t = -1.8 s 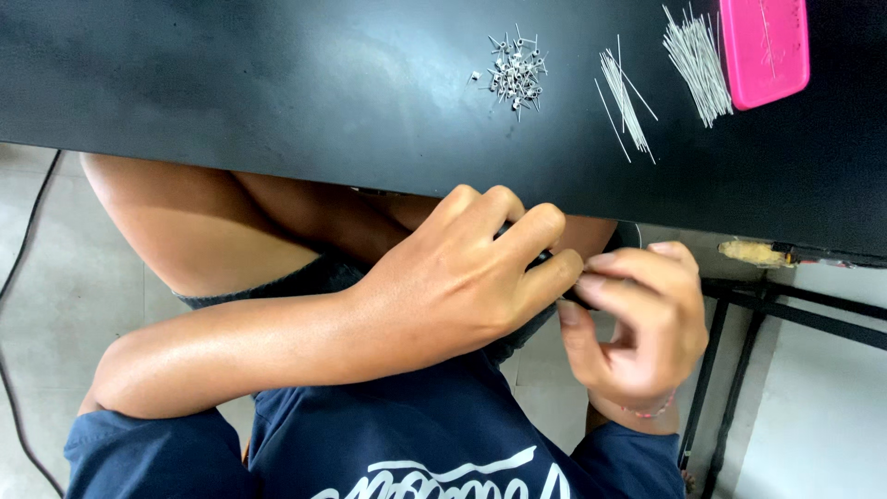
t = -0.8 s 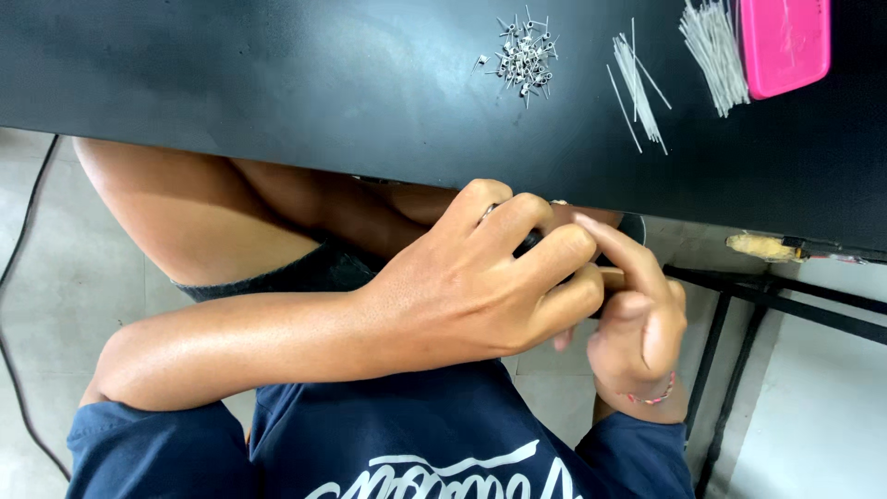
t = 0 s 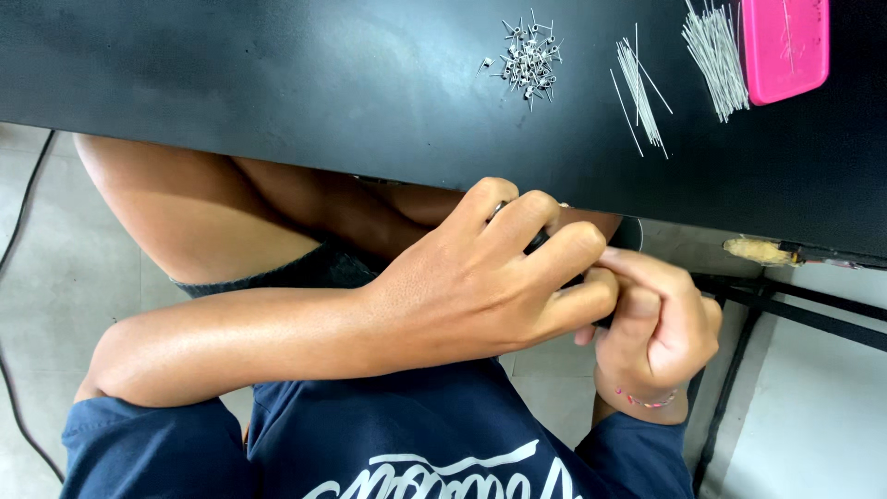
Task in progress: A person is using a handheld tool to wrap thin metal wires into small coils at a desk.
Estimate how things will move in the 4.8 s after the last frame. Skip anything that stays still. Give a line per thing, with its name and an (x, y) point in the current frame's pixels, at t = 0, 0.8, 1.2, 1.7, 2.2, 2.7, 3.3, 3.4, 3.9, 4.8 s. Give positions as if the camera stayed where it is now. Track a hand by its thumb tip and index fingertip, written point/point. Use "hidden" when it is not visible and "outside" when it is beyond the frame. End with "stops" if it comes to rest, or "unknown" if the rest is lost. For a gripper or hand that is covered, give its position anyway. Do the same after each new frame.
black-handled tool with thin metal rod: (536, 241) (517, 219) (533, 240) (537, 265) (516, 249) (538, 179) (568, 83) (577, 110) (580, 308) (585, 325)
short black cylindrical winding tool: (604, 315) (587, 289) (600, 316) (622, 302) (701, 224) (676, 145) (668, 238) (661, 251) (620, 322) hidden
thin silver wire: hidden hidden hidden hidden hidden hidden (604, 185) (612, 200) (600, 246) (575, 339)
left hand: (575, 243)/(569, 276) (547, 221)/(559, 243) (570, 236)/(567, 270) (618, 327)/(620, 303) (535, 279)/(539, 214) (532, 111)/(492, 13) (584, 140)/(581, 134) (581, 159)/(577, 170) (566, 273)/(562, 267) (577, 330)/(620, 347)
right hand: (641, 283)/(608, 245) (572, 298)/(603, 278) (630, 295)/(614, 242) (672, 263)/(580, 211) (695, 240)/(708, 218) (660, 104)/(669, 113) (631, 197)/(623, 215) (642, 219)/(629, 227) (659, 321)/(654, 306) (620, 342)/(629, 340)

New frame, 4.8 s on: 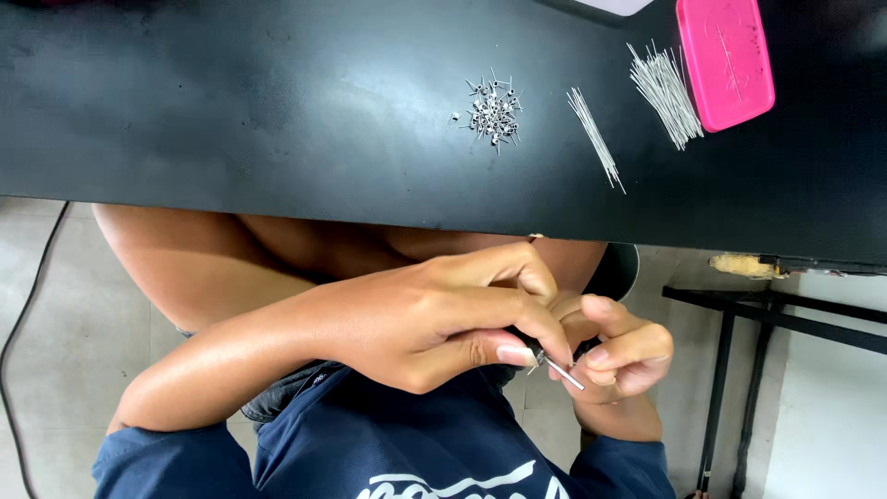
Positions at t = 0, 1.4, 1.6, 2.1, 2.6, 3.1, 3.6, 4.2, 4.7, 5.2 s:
black-handled tool with thin metal rod: (532, 348) (517, 303) (508, 291) (489, 263) (493, 269) (497, 275) (515, 290) (496, 278) (516, 294) (490, 278)
short black cylindrical winding tool: hidden (582, 308) (571, 304) (571, 303) (568, 306) (582, 325) (559, 318) (576, 332) (574, 327) (570, 324)
thin silver wire: (538, 362) (558, 253) hidden hidden hidden hidden hidden hidden hidden hidden
left hand: (525, 353)/(565, 366) (528, 298)/(543, 293) (544, 303)/(524, 292) (526, 267)/(528, 279) (525, 272)/(514, 298) (538, 282)/(533, 289) (518, 271)/(516, 294) (534, 283)/(527, 304) (515, 268)/(516, 298) (529, 282)/(519, 313)
right hand: (587, 363)/(595, 360) (574, 311)/(584, 291) (573, 254)/(571, 308) (560, 316)/(584, 301) (563, 308)/(581, 275) (566, 327)/(564, 271) (546, 329)/(582, 312) (572, 335)/(571, 272) (562, 347)/(572, 287) (598, 303)/(578, 258)

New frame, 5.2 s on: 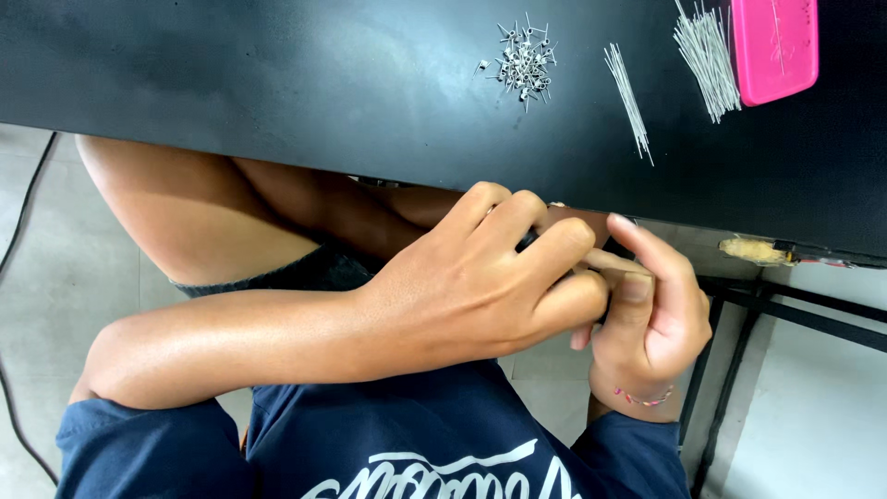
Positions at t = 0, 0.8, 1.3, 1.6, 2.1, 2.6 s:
black-handled tool with thin metal rod: (527, 240) (545, 252) (528, 238) (527, 234) (574, 269) hidden
short black cylindrical winding tool: (602, 296) (596, 291) (612, 291) (621, 291) (636, 292) (656, 155)
left hand: (570, 247)/(557, 280) (537, 222)/(538, 259) (575, 247)/(562, 271) (575, 245)/(582, 252) (571, 283)/(607, 243) (515, 140)/(504, 54)
right hand: (637, 275)/(614, 227) (578, 315)/(606, 267) (640, 282)/(609, 230) (602, 292)/(613, 223) (661, 289)/(685, 237) (623, 121)/(648, 113)

